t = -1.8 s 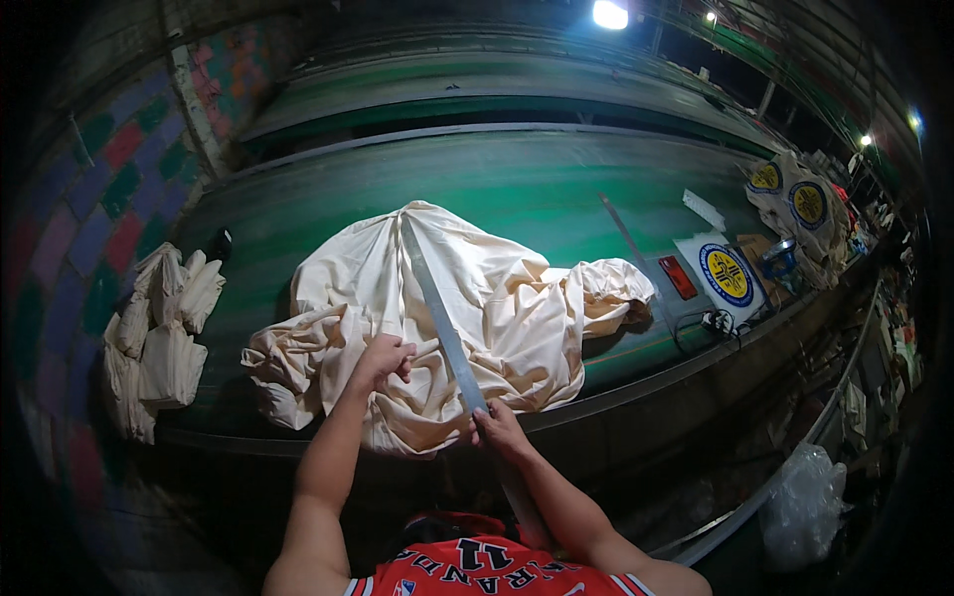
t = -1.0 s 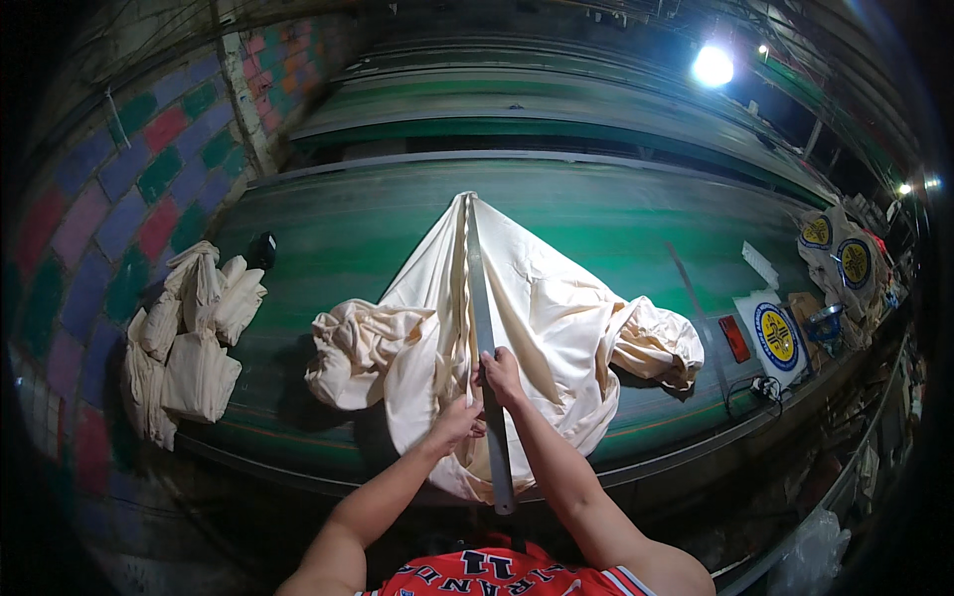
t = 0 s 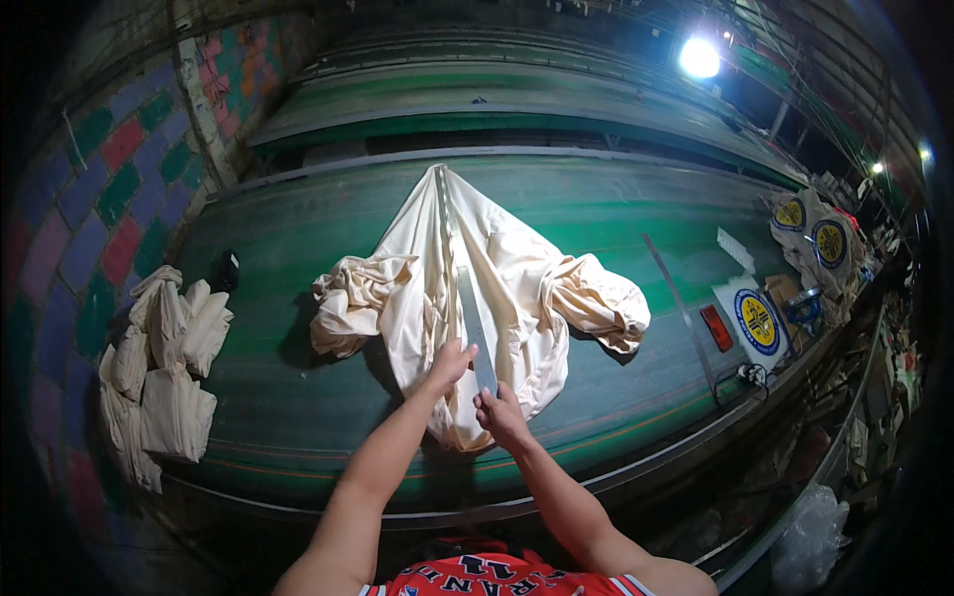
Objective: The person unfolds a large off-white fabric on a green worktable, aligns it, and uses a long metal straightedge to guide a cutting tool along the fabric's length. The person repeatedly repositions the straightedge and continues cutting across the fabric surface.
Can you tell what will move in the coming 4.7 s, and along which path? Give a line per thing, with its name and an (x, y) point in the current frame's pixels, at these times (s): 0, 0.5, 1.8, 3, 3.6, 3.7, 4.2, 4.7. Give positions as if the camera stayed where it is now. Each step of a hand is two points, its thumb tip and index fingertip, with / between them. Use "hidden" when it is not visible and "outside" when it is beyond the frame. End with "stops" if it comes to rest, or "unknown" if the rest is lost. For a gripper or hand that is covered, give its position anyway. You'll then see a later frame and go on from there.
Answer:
large off-white fabric: (480, 301) (470, 293) (477, 300) (484, 324) (478, 314) (473, 307) (458, 309) (462, 308)
long metal straightedge: (473, 316) (467, 309) (459, 329) (482, 327) (453, 341) (449, 344) (461, 339) (452, 352)
left hand: (475, 351)/(474, 353) (439, 393)/(434, 405) (434, 422)/(432, 426) (514, 485)/(525, 475) (385, 346)/(388, 318) (390, 343)/(400, 316) (382, 341)/(384, 336) (344, 312)/(348, 320)
right hand: (484, 389)/(483, 389) (476, 381)/(476, 383) (491, 453)/(491, 457) (520, 431)/(514, 426) (476, 425)/(474, 435) (469, 418)/(467, 431) (475, 410)/(476, 420) (470, 441)/(474, 452)

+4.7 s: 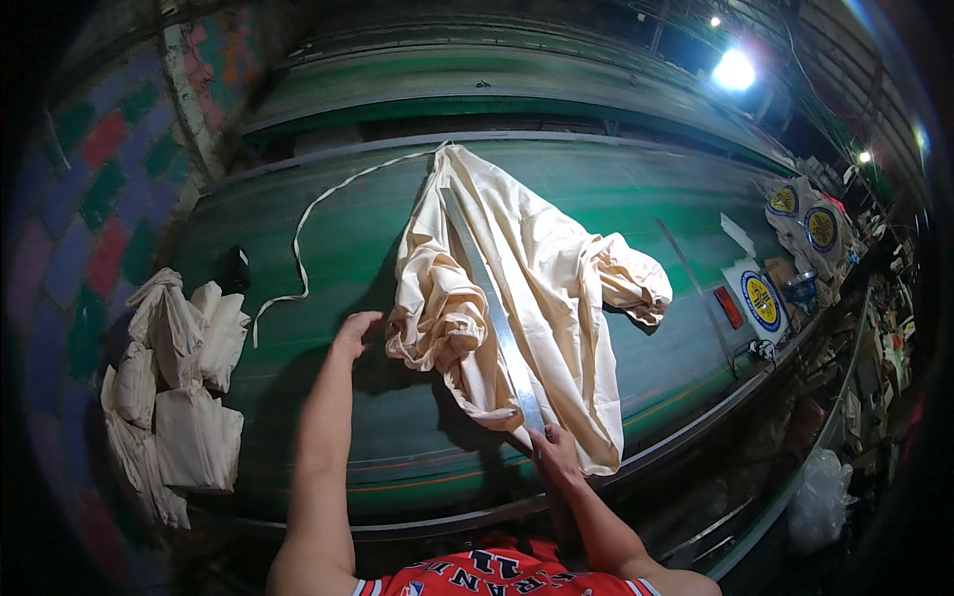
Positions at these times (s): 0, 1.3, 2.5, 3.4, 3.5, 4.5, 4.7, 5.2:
large off-white fabric: (514, 298) (511, 302) (515, 309) (472, 318) (471, 320) (465, 322) (463, 330) (460, 332)
long metal straightedge: (507, 343) (506, 352) (481, 359) (433, 328) (426, 330) (420, 321) (410, 325) (413, 330)
left hand: (379, 309)/(383, 318) (354, 285)/(342, 280) (372, 330)/(369, 317) (421, 517)/(418, 513) (438, 491)/(432, 475) (412, 510)/(415, 512) (406, 512)/(393, 509) (428, 498)/(432, 490)
right hand: (533, 430)/(536, 441) (557, 461)/(563, 468) (513, 423)/(519, 431) (447, 369)/(455, 377) (442, 378)/(452, 378) (447, 375)/(449, 373) (434, 384)/(435, 379) (437, 382)/(436, 387)

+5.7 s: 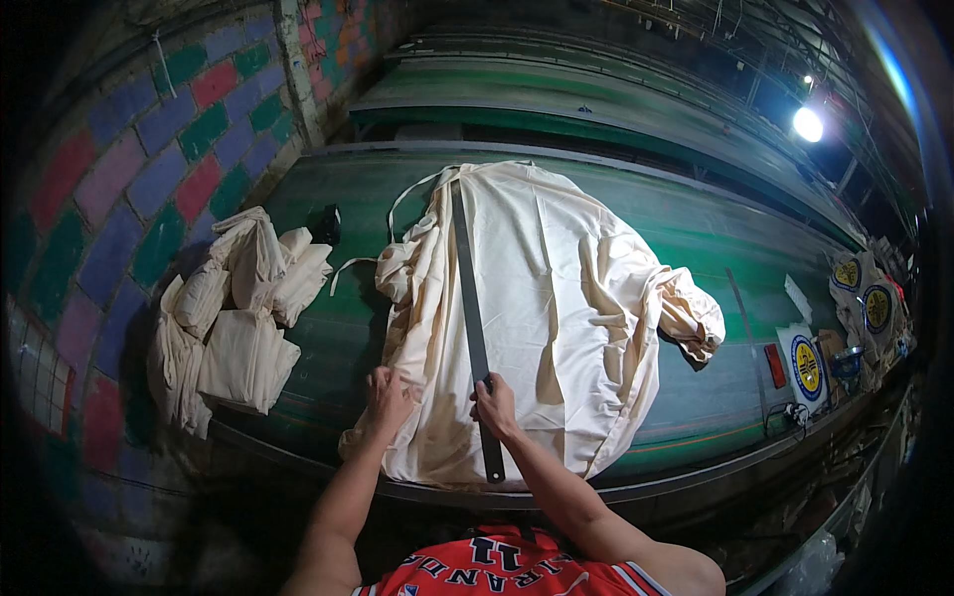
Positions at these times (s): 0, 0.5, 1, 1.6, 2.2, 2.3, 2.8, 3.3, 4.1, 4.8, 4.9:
large off-white fabric: (519, 322) (522, 322) (500, 320) (490, 317) (486, 319) (485, 317) (496, 316) (548, 326) (571, 335) (548, 330) (551, 329)
long metal straightedge: (474, 320) (484, 328) (475, 296) (479, 306) (485, 292) (480, 284) (520, 310) (640, 359) (681, 349) (634, 346) (634, 346)
left hand: (415, 394)/(403, 375) (398, 361)/(380, 353) (320, 358)/(318, 367) (329, 366)/(319, 352) (499, 474)/(502, 465) (502, 476)/(505, 469) (505, 431)/(512, 423) (623, 413)/(628, 416) (645, 456)/(650, 451) (631, 388)/(629, 394) (631, 388)/(630, 394)
right hand: (480, 383)/(480, 383) (495, 397)/(497, 392) (486, 352)/(487, 349) (491, 371)/(491, 368) (495, 352)/(496, 349) (489, 340)/(490, 338) (533, 374)/(533, 373) (639, 419)/(632, 417) (682, 398)/(675, 394) (710, 359)/(696, 360) (709, 354)/(692, 350)

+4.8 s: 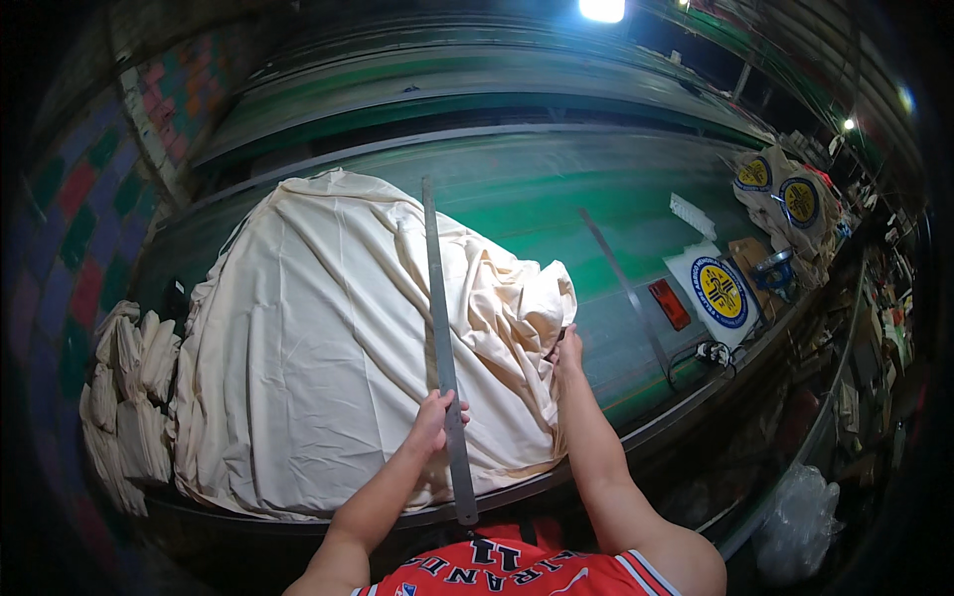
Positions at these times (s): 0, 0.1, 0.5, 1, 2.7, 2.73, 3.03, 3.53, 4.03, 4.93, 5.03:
large off-white fabric: (370, 343) (370, 341) (384, 336) (410, 326) (412, 322) (411, 322) (400, 316) (398, 315) (411, 309) (431, 308) (426, 310)
long metal straightedge: (443, 343) (443, 342) (455, 346) (471, 381) (469, 382) (468, 383) (459, 366) (464, 335) (486, 269) (493, 280) (496, 282)
left hand: (452, 390)/(453, 396) (453, 390)/(453, 396) (466, 385)/(468, 392) (500, 457)/(500, 464) (489, 457)/(492, 465) (492, 467)/(495, 475) (491, 478)/(492, 485) (490, 435)/(491, 441) (493, 290)/(493, 296) (497, 310)/(500, 317) (502, 317)/(504, 324)
right hand: (571, 323)/(557, 326) (568, 317)/(546, 318) (593, 270)/(592, 261) (630, 224)/(626, 208) (580, 335)/(576, 329) (572, 344)/(568, 340) (570, 282)/(569, 276) (571, 277)/(574, 273) (566, 290)/(564, 290) (604, 423)/(597, 424) (584, 383)/(576, 381)

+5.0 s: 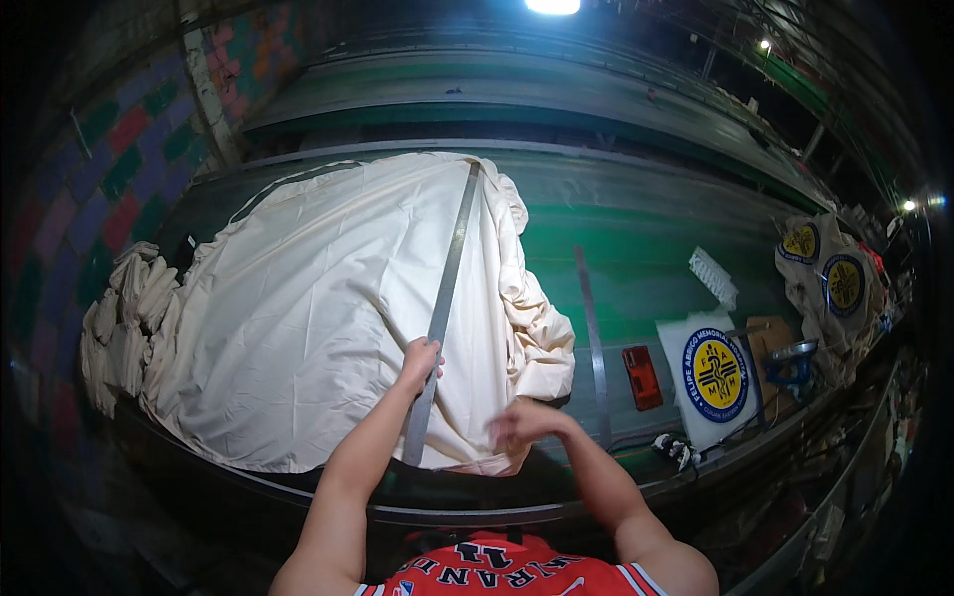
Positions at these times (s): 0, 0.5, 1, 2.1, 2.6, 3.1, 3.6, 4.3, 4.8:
large off-white fabric: (362, 316) (365, 316) (368, 314) (385, 317) (359, 321) (328, 332) (327, 335) (327, 331) (310, 320)
long metal straightedge: (441, 305) (449, 328) (462, 322) (477, 328) (453, 353) (357, 345) (339, 314) (339, 311) (311, 274)
left hand: (437, 343)/(440, 350) (449, 370)/(450, 376) (461, 360)/(462, 369) (471, 385)/(478, 377) (362, 478)/(366, 460) (351, 493)/(354, 492) (361, 494)/(369, 489) (326, 438)/(332, 435) (304, 419)/(312, 416)
right hand: (499, 437)/(496, 432) (544, 374)/(548, 354) (549, 368)/(553, 359) (470, 429)/(470, 425) (436, 451)/(435, 460) (350, 455)/(352, 464) (343, 395)/(345, 395) (352, 408)/(349, 395) (319, 349)/(318, 340)

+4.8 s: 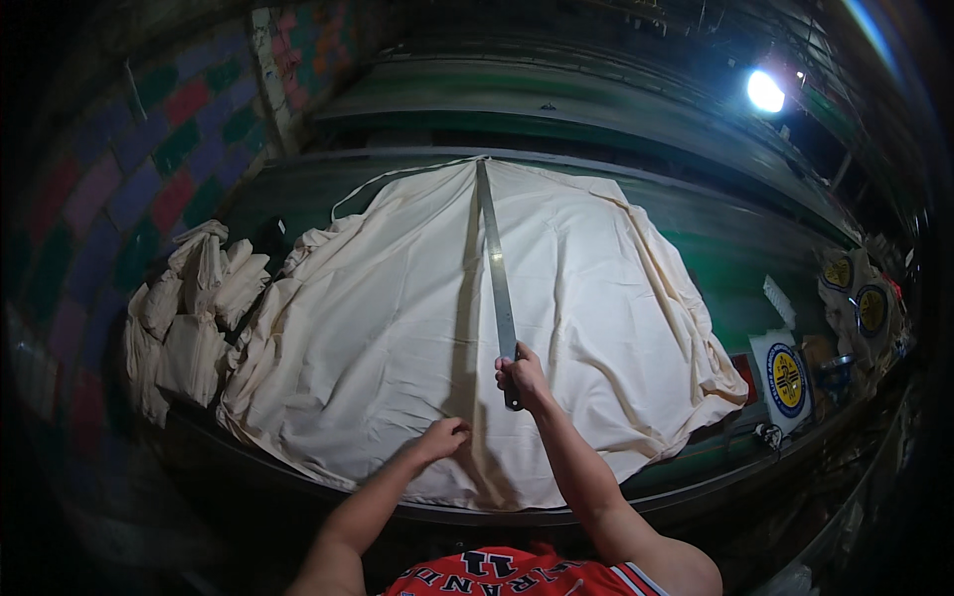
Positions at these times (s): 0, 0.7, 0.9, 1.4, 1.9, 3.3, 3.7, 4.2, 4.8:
large off-white fabric: (480, 328) (460, 329) (468, 330) (470, 337) (459, 325) (445, 318) (439, 317) (444, 319) (437, 314)
long metal straightedge: (498, 279) (460, 320) (454, 341) (434, 316) (412, 315) (368, 272) (370, 289) (369, 318) (352, 279)
left hand: (467, 433)/(471, 430) (453, 469)/(460, 464) (436, 459)/(441, 452) (426, 461)/(427, 454) (328, 364)/(329, 362) (247, 288)/(243, 288) (285, 361)/(283, 347) (288, 368)/(287, 365) (277, 429)/(270, 420)
right hand: (505, 358)/(501, 349) (466, 426)/(467, 414) (467, 449)/(467, 434) (454, 404)/(455, 382) (433, 419)/(435, 410) (369, 353)/(375, 347) (378, 376)/(380, 373) (393, 434)/(393, 426) (365, 341)/(362, 342)

